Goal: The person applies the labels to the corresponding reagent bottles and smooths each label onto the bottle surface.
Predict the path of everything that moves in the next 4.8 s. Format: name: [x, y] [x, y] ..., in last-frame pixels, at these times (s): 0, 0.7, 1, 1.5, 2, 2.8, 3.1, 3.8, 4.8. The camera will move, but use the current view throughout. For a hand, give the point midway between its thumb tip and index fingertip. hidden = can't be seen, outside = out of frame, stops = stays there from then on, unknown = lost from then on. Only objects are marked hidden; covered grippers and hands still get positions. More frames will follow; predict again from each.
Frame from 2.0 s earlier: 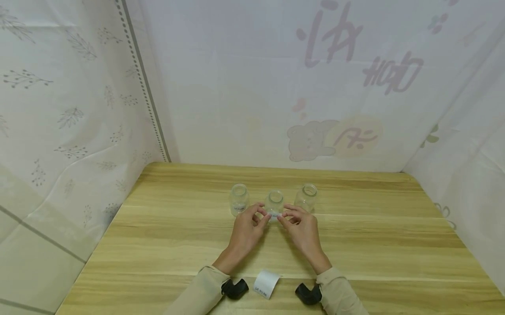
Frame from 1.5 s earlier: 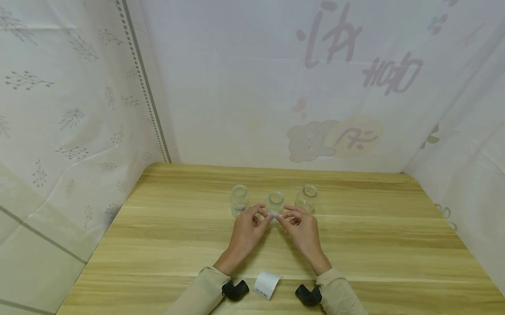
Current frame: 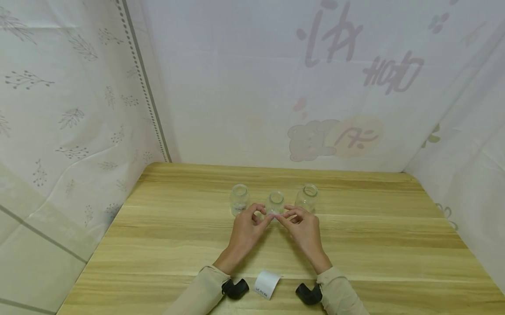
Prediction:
left hand: [264, 216] [264, 216] [262, 216] [263, 217] [261, 219] [261, 220] [259, 220] [255, 221] [261, 222]

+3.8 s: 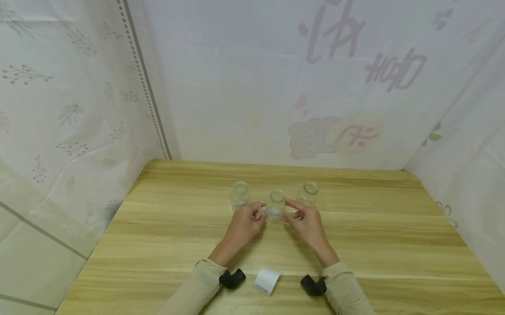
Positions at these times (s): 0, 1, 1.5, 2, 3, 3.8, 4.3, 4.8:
small white printed label: [263, 288] [263, 288] [263, 288] [263, 288] [263, 288] [263, 288] [264, 272] [266, 249]
white label backing sheet: [267, 281] [267, 281] [267, 281] [267, 281] [267, 281] [267, 281] [261, 270] [274, 228]
left hand: [255, 219] [261, 220] [261, 220] [260, 220] [257, 220] [261, 244] [261, 256] [269, 221]
right hand: [278, 209] [276, 210] [275, 210] [276, 210] [278, 208] [279, 229] [278, 233] [271, 237]

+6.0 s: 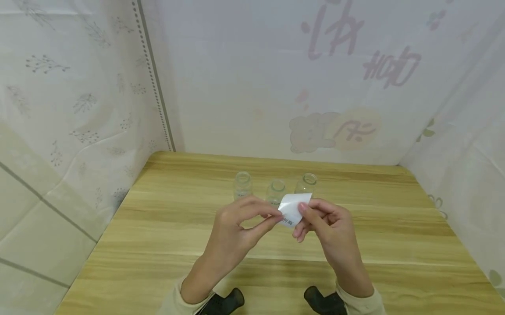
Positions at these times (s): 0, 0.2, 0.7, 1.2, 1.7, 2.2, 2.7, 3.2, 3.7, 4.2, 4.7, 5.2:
small white printed label: [286, 221] [289, 221] [290, 226] [288, 220] [294, 218] [306, 215] [316, 197] [312, 201] [310, 201] stops
white label backing sheet: [294, 208] [295, 209] [294, 214] [265, 279] [278, 258] stops
left hand: [275, 220] [276, 224] [277, 229] [274, 222] [280, 218] [294, 217] [303, 199] [303, 202] [299, 203] stops
right hand: [292, 211] [293, 210] [294, 214] [263, 278] [306, 225] [311, 215] [320, 201] [313, 204] [309, 204] [309, 194] [309, 196] [309, 198]

